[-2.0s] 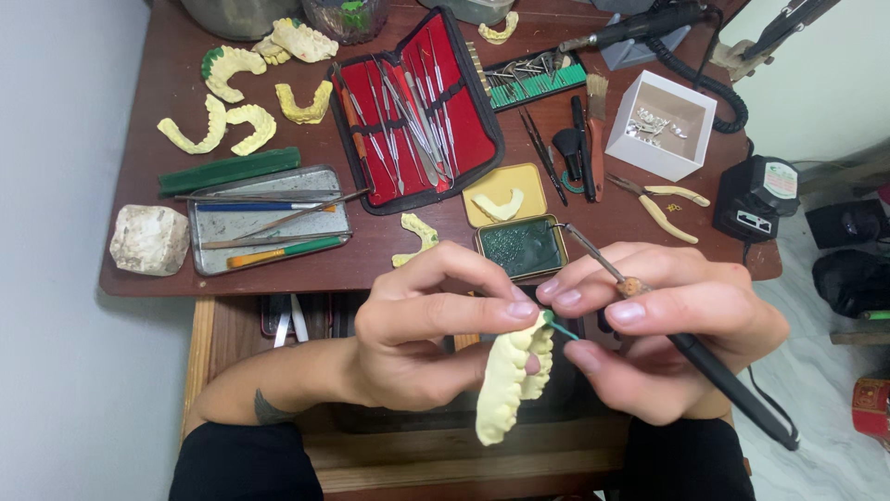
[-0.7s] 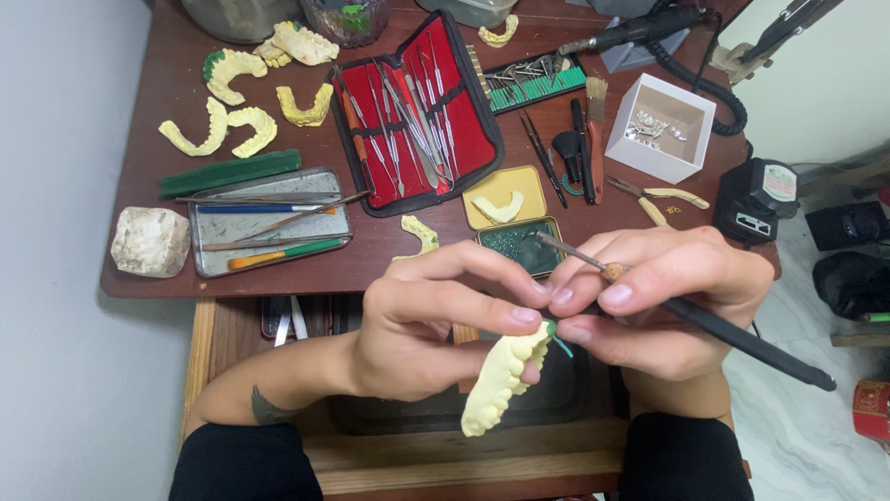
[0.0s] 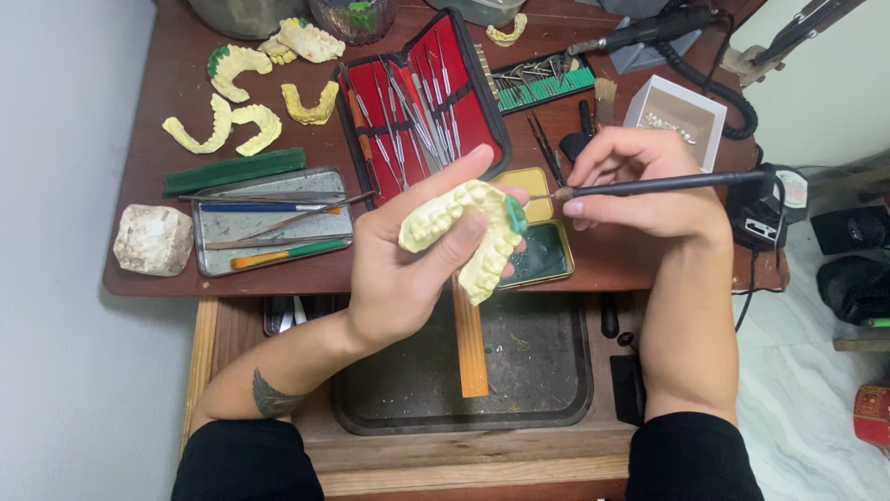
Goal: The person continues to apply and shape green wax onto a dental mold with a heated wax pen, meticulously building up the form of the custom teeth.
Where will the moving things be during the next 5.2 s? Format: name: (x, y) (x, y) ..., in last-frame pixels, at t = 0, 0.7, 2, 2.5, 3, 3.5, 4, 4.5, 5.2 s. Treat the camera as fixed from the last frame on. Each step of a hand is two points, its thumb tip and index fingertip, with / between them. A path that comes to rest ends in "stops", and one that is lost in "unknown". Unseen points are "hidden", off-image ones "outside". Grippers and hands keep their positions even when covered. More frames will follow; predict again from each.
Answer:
pale yellow dental mold: (470, 234) (471, 249) (477, 295) (496, 360) (489, 372) (520, 347) (555, 372) (551, 367) (558, 389)
black heated wax pen: (642, 186) (596, 208) (589, 206) (589, 206) (596, 203) (734, 213) (717, 317) (715, 315) (706, 337)
green wax teeth pattern: (516, 214) (514, 225) (505, 247) (500, 295) (494, 306) (526, 288) (567, 312) (562, 308) (560, 322)
thin blue-green wax strip: (512, 217) (522, 226) (520, 252) (516, 296) (511, 306) (543, 286) hidden hidden hidden
left hand: (481, 225)/(483, 152) (486, 251)/(483, 185) (493, 298)/(477, 233) (508, 360)/(466, 303) (500, 375)/(456, 305) (523, 322)/(511, 280) (544, 342)/(552, 313) (550, 324)/(551, 291) (547, 340)/(553, 318)
right hand: (566, 211)/(577, 187) (539, 255)/(541, 244) (543, 250)/(538, 244) (540, 251)/(544, 244) (539, 251)/(547, 241) (665, 183)/(646, 182) (568, 316)/(657, 347) (563, 318)/(659, 349) (558, 341)/(672, 368)

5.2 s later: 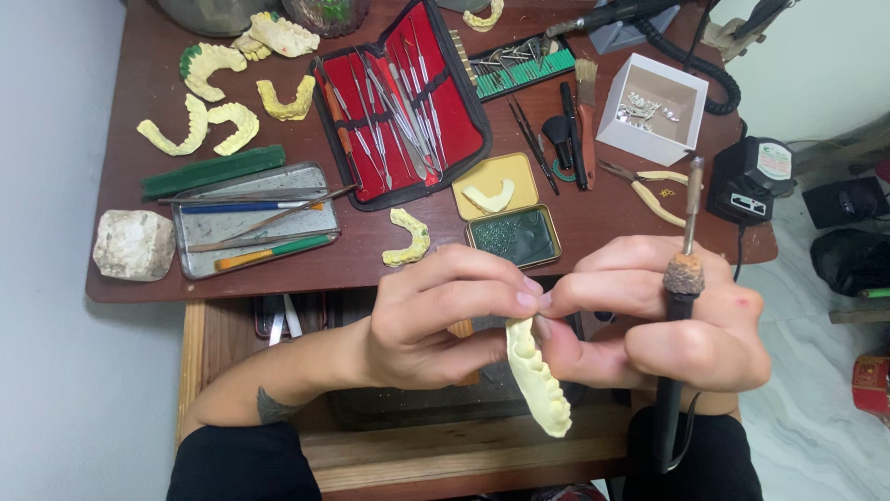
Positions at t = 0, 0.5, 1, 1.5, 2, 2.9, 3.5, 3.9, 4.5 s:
pale yellow dental mold: (535, 373) (525, 385) (529, 382) (511, 389) (549, 461) (556, 460) (457, 272) (433, 220) (447, 233)
black heated wax pen: (679, 312) (693, 304) (678, 298) (668, 272) (601, 151) (638, 159) (613, 145) (607, 227) (601, 244)
green wax teeth pattern: (535, 306) (533, 316) (537, 319) (514, 324) hidden hidden (490, 238) (464, 193) (477, 204)
thin blue-green wax strip: hidden hidden (541, 320) (553, 321) (504, 141) hidden hidden hidden hidden
left hand: (525, 325)/(527, 302) (524, 350)/(518, 309) (533, 352)/(521, 314) (524, 376)/(495, 323) (533, 442)/(570, 415) (545, 426)/(585, 406) (473, 286)/(477, 213) (444, 235)/(447, 159) (463, 246)/(473, 181)
right hand: (534, 325)/(645, 345) (531, 340)/(640, 338) (539, 327)/(646, 337) (556, 319)/(647, 302) (512, 136)/(587, 155) (596, 106)/(566, 86) (533, 173)/(543, 145) (548, 244)/(555, 224) (532, 253)/(541, 244)

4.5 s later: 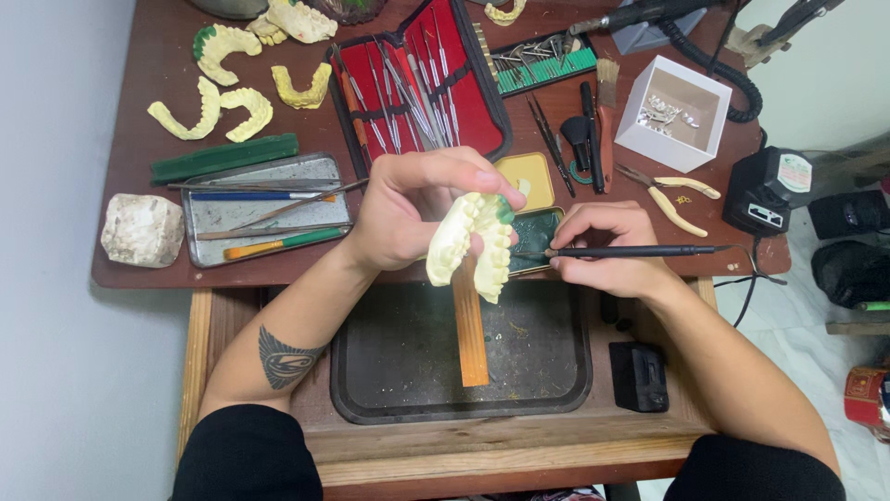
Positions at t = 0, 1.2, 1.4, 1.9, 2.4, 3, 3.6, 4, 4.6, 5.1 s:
pale yellow dental mold: (470, 239) (468, 237) (468, 238) (470, 238) (469, 238) (477, 258) (500, 329) (498, 368) (503, 373) (499, 407)
black heated wax pen: (617, 252) (610, 253) (610, 253) (611, 255) (612, 254) (613, 254) (784, 334) (706, 384) (675, 397) (693, 419)
green wax teeth pattern: (503, 210) (501, 211) (501, 211) (503, 213) (503, 213) (511, 230) (518, 276) (513, 307) (510, 318) (519, 342)
left hand: (485, 253)/(500, 187) (479, 246)/(491, 186) (479, 251)/(492, 188) (482, 252)/(495, 190) (482, 250)/(495, 188) (485, 271)/(500, 202) (511, 344)/(507, 253) (499, 380)/(491, 279) (493, 373)/(483, 293) (492, 387)/(495, 318)
right hand: (546, 258)/(555, 249) (545, 255)/(549, 253) (544, 256)/(551, 252) (544, 255)/(552, 253) (549, 253)/(552, 252) (546, 256)/(553, 250) (728, 341)/(775, 308) (648, 379)/(699, 353) (611, 369)/(660, 371) (633, 395)/(677, 404)

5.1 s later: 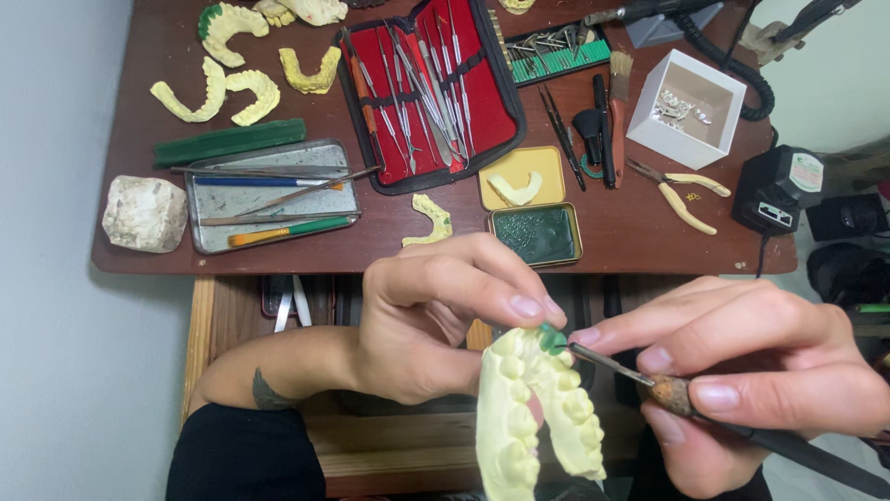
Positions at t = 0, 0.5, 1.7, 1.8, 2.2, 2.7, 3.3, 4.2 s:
pale yellow dental mold: (531, 406) (526, 408) (493, 377) (486, 354) (531, 373) (565, 385) (578, 406) (550, 386)
black heated wax pen: (731, 423) (753, 440) (787, 372) (786, 346) (778, 335) (736, 386) (732, 390) (722, 323)
green wax teeth pattern: (552, 340) (519, 345) (532, 321) (538, 325) (574, 357) (585, 383) (597, 389) (585, 330)
left hand: (521, 385)/(528, 314) (502, 383)/(503, 325) (505, 386)/(507, 300) (511, 359)/(512, 300) (532, 377)/(531, 358) (546, 413)/(555, 417) (552, 423)/(565, 425) (551, 354)/(559, 323)
right hand: (663, 396)/(716, 407) (681, 416)/(742, 426) (730, 353)/(804, 343) (737, 329)/(800, 316) (715, 319)/(751, 287) (613, 386)/(685, 387) (615, 389)/(685, 395) (586, 337)/(643, 286)

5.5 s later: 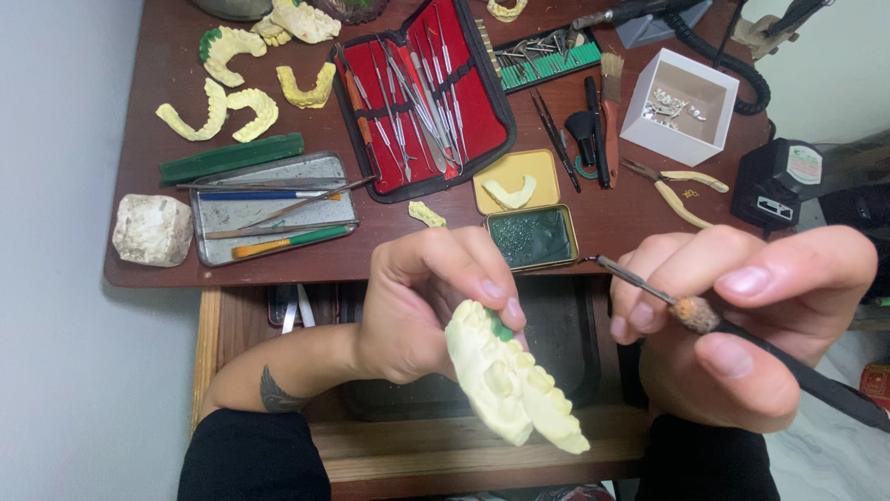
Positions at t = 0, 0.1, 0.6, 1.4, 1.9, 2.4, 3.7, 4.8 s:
pale yellow dental mold: (506, 376) (500, 393) (481, 397) (528, 368) (574, 314) (571, 307) (633, 335) (628, 323)
black heated wax pen: (743, 337) (743, 340) (738, 343) (700, 360) (743, 318) (719, 321) (842, 327) (801, 258)
green wax teeth pattern: (501, 328) (493, 341) (481, 347) (513, 310) (534, 266) (528, 275) (509, 328) hidden
left hand: (479, 377)/(487, 298) (478, 388)/(476, 317) (466, 419)/(445, 326) (516, 341)/(494, 329) (534, 286)/(520, 266) (530, 285)/(526, 263) (493, 344)/(504, 299) (538, 376)/(545, 365)
right hand: (715, 339)/(751, 288) (719, 345)/(750, 298) (705, 346)/(739, 306) (549, 394)/(649, 340) (570, 320)/(688, 293) (566, 308)/(648, 302) (664, 337)/(702, 316) (694, 339)/(794, 273)

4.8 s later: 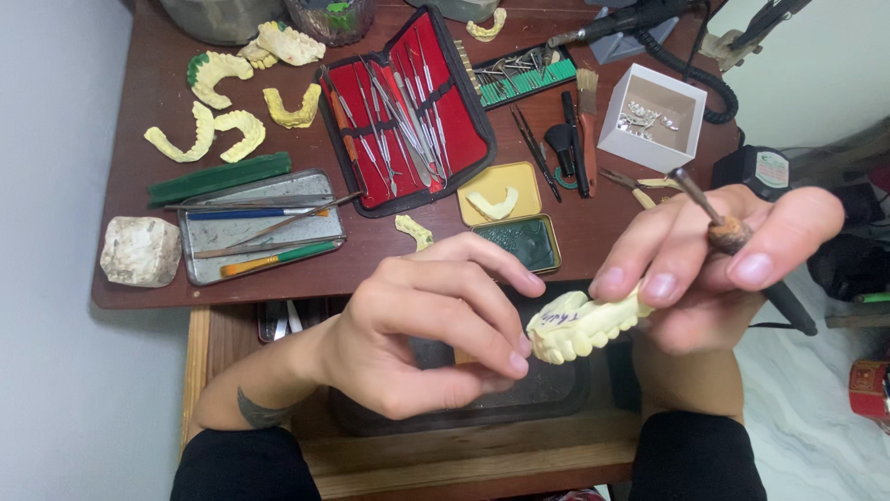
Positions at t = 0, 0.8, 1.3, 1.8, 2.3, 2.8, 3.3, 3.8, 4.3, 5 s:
pale yellow dental mold: (584, 323) (581, 334) (573, 152) (520, 153) (512, 161) stops
black heated wax pen: (751, 259) (759, 267) (701, 138) (602, 129) (581, 144) (631, 134) (656, 297) (645, 303) (640, 307) (653, 311)
green wax teeth pattern: hidden hidden (465, 314) (488, 299) (503, 326) (500, 305) (520, 315) (527, 334) stops
left hand: (515, 380)/(520, 368) (509, 408)/(514, 401) (466, 327)/(457, 289) (484, 318)/(468, 283) (490, 335)/(478, 310) (481, 317)/(474, 316) (504, 340)/(506, 339) (497, 359)/(513, 357) (497, 368)/(513, 361) (521, 374)/(506, 362)
right hand: (661, 338)/(745, 273) (730, 294)/(760, 289) (594, 146)/(669, 111) (539, 146)/(563, 110) (532, 156)/(540, 125) (555, 127)/(585, 106) (541, 337)/(612, 286) (541, 341)/(603, 299) (536, 345)/(596, 304) (569, 349)/(612, 307)

